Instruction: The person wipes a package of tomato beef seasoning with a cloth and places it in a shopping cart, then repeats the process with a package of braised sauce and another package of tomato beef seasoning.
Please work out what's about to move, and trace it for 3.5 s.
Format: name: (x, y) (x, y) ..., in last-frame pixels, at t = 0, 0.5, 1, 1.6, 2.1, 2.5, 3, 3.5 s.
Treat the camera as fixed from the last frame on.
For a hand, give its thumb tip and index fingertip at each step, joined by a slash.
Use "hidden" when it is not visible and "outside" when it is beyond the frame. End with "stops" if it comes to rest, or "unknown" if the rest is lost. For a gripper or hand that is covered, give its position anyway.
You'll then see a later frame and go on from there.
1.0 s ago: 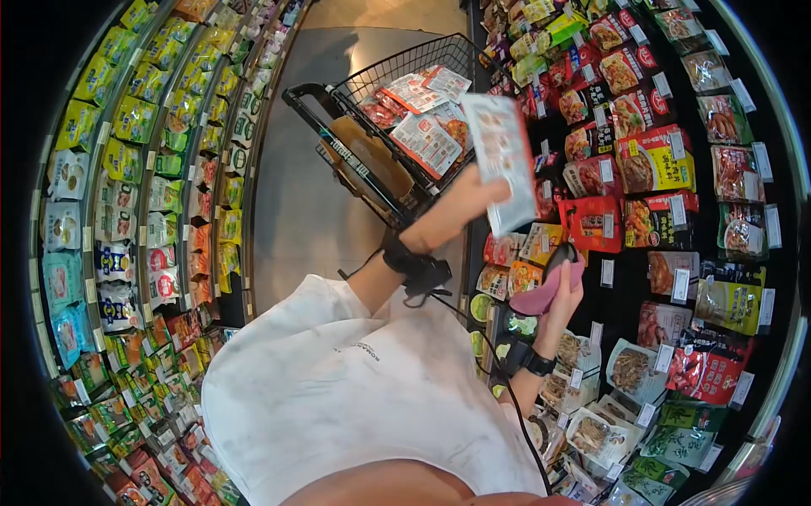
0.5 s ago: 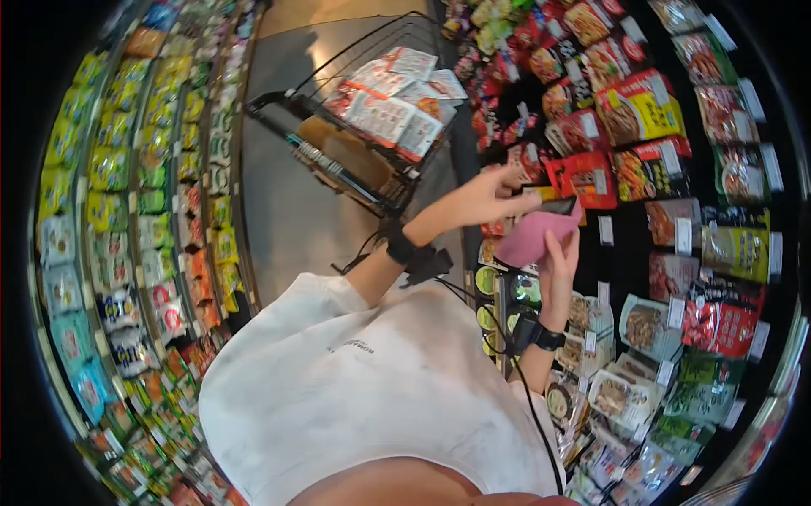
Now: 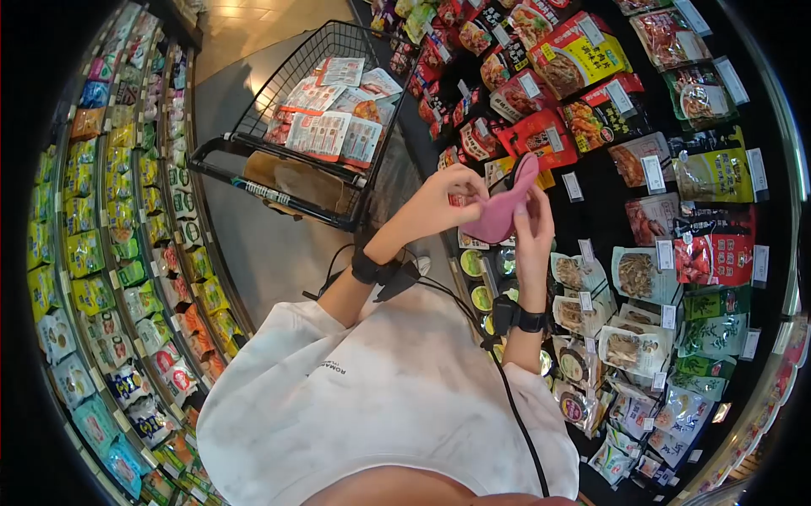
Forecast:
pink and dark gray cloth: (502, 206) (497, 214) (493, 205) (483, 228) (504, 226) (510, 233) (542, 206) (535, 221)
left hand: (482, 205)/(487, 198) (498, 216)/(504, 198) (463, 186)/(475, 176) (486, 191)/(494, 180) (508, 246)/(518, 179) (501, 217)/(518, 178) (484, 179)/(490, 207) (503, 208)/(517, 199)
right hand: (518, 202)/(529, 179) (500, 220)/(516, 177) (533, 224)/(539, 218) (516, 252)/(511, 231) (519, 232)/(531, 202) (515, 240)/(524, 208) (544, 221)/(546, 222) (565, 236)/(571, 229)

